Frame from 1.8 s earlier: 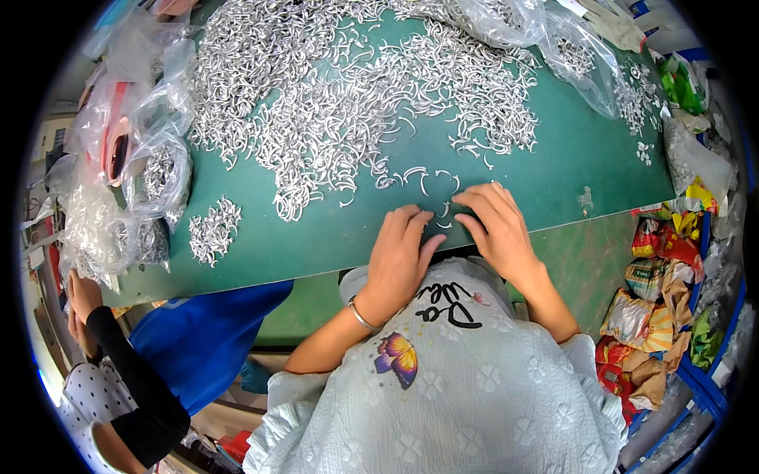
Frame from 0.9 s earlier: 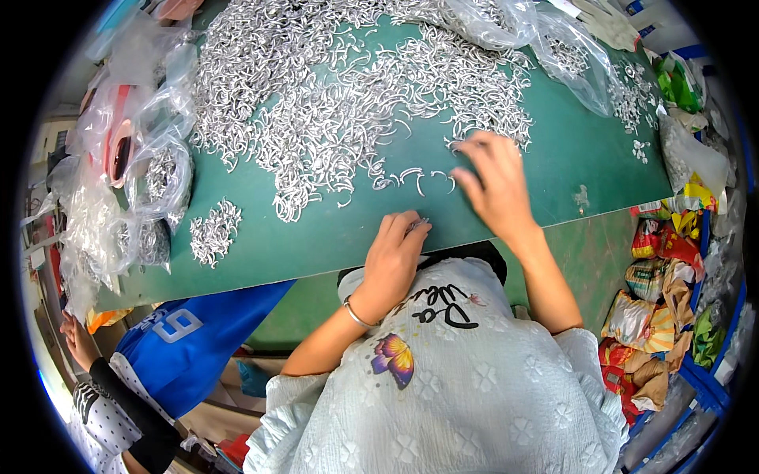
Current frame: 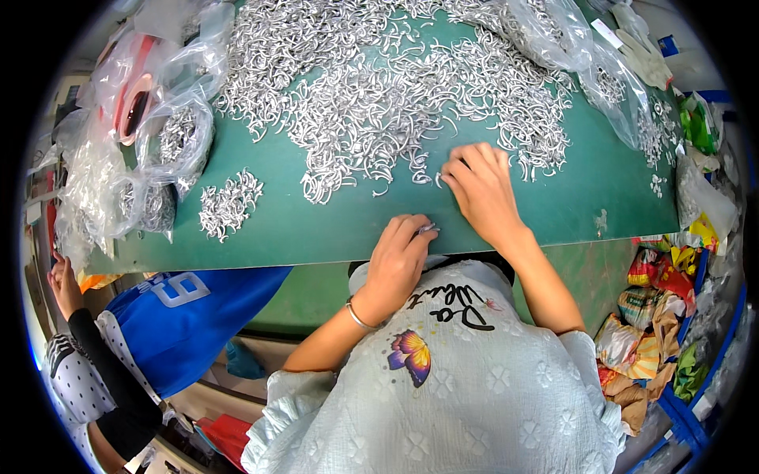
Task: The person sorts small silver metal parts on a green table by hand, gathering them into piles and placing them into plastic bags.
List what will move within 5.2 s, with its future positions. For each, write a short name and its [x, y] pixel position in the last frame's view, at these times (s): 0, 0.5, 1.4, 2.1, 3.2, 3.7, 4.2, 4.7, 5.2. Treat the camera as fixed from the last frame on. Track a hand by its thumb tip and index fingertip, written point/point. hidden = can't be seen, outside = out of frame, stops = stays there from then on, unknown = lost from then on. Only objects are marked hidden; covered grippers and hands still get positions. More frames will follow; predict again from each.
left hand: [422, 245]/[434, 233] [421, 248]/[431, 238] [423, 242]/[436, 225] [426, 240]/[438, 217] [440, 245]/[441, 232] [447, 231]/[447, 207] [398, 237]/[397, 219] [408, 234]/[411, 219] [471, 182]/[485, 157]
right hand: [448, 182]/[446, 165] [442, 218]/[439, 211] [456, 169]/[456, 151] [449, 218]/[447, 209] [470, 179]/[471, 164] [458, 229]/[449, 195] [433, 233]/[431, 217] [586, 201]/[590, 196] [514, 176]/[527, 147]

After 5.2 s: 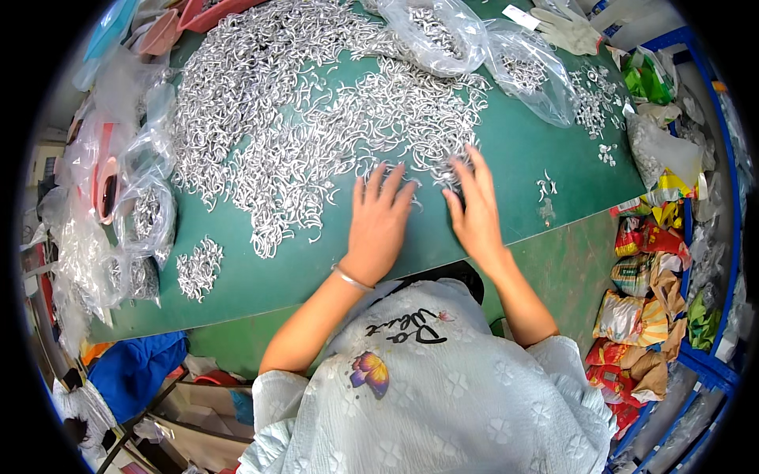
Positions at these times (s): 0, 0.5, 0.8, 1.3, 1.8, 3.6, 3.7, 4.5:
left hand: [405, 208]/[412, 181] [406, 196]/[413, 156] [357, 181]/[362, 168] [388, 229]/[392, 206] [403, 243]/[402, 227] [391, 256]/[388, 247] [392, 258]/[388, 249] unknown
right hand: [446, 191]/[452, 160] [453, 165]/[445, 145] [469, 163]/[470, 148] [419, 229]/[421, 220] [439, 192]/[436, 182] [430, 213]/[416, 198] [430, 214]/[415, 200] [451, 229]/[451, 207]

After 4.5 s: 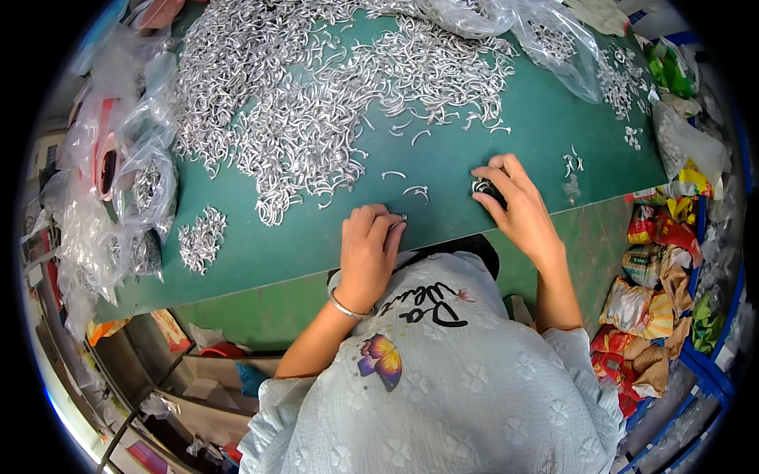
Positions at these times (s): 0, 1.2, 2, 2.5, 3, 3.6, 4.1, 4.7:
right hand: [473, 200]/[474, 176] [435, 165]/[442, 155] [422, 229]/[424, 215] [528, 202]/[533, 199] [529, 160]/[540, 143] [485, 156]/[484, 136] [509, 132]/[516, 117] [508, 164]/[512, 159]

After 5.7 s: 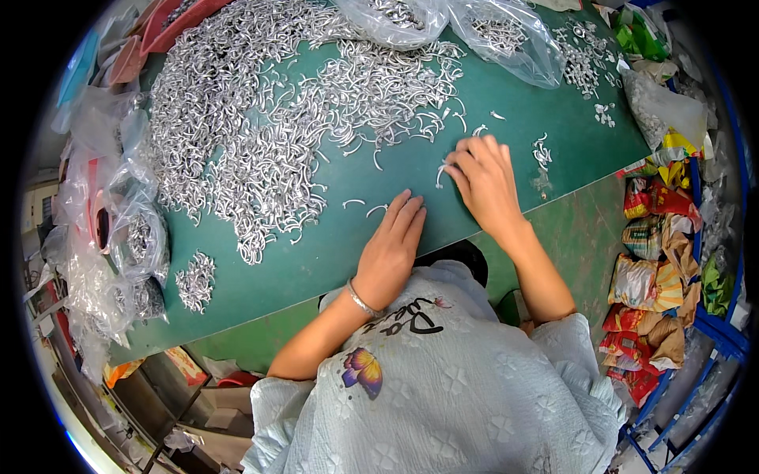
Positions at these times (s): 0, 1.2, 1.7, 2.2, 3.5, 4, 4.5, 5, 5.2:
left hand: [404, 238]/[422, 209] [434, 218]/[437, 192] [436, 218]/[441, 190] unknown
right hand: [449, 172]/[452, 162] [470, 187]/[472, 178] [501, 163]/[508, 152] [502, 124]/[505, 113] [452, 116]/[455, 107] [525, 155]/[533, 151] [476, 186]/[482, 178] [429, 214]/[432, 201] [425, 223]/[429, 189]

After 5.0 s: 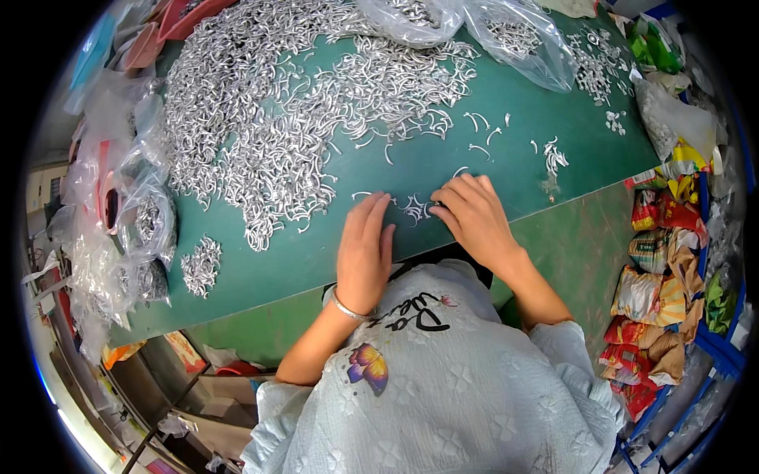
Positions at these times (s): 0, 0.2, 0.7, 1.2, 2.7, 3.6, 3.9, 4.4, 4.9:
small heap of silver metal parts: [200, 265] [200, 265] [200, 265] [200, 265] [201, 252] [156, 258] [135, 221] hidden hidden
left hand: [389, 228]/[390, 195] [397, 225]/[402, 194] [367, 224]/[369, 206] [300, 275]/[289, 260] [203, 247]/[193, 240] [159, 237]/[152, 234] [126, 213]/[127, 206] [135, 235]/[128, 232] [155, 229]/[157, 228]
right hand: [436, 210]/[440, 198] [432, 219]/[437, 186] [411, 223]/[409, 200] [351, 258]/[338, 246] [203, 232]/[199, 234] [153, 228]/[156, 237] [130, 193]/[131, 207] [142, 199]/[148, 197] [158, 173]/[169, 168]

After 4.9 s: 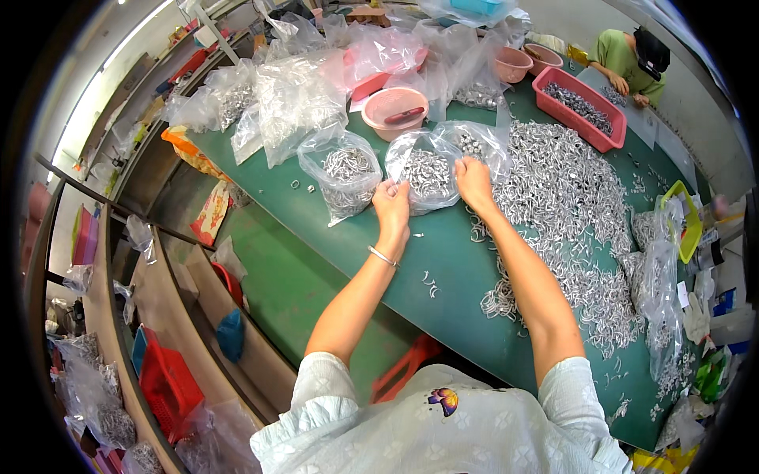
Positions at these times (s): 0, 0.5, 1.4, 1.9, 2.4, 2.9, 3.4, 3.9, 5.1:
small bunch of curved silver parts: [429, 284] [429, 284] [430, 287] [431, 295] [411, 316] [425, 305] hidden hidden hidden
left hand: [406, 179]/[401, 177] [398, 182]/[395, 177] [405, 313]/[410, 304] [412, 314]/[426, 306] [407, 302]/[421, 298] [415, 292]/[429, 286] [404, 153]/[405, 143] [509, 321]/[535, 280] [511, 294]/[519, 286]
right hand: [455, 159]/[460, 167] [463, 158]/[469, 157] [435, 304]/[424, 276] [442, 300]/[438, 292] [424, 296]/[425, 287] [440, 295]/[439, 287] [508, 314]/[516, 296] [542, 329]/[551, 311] [556, 313]/[563, 309]

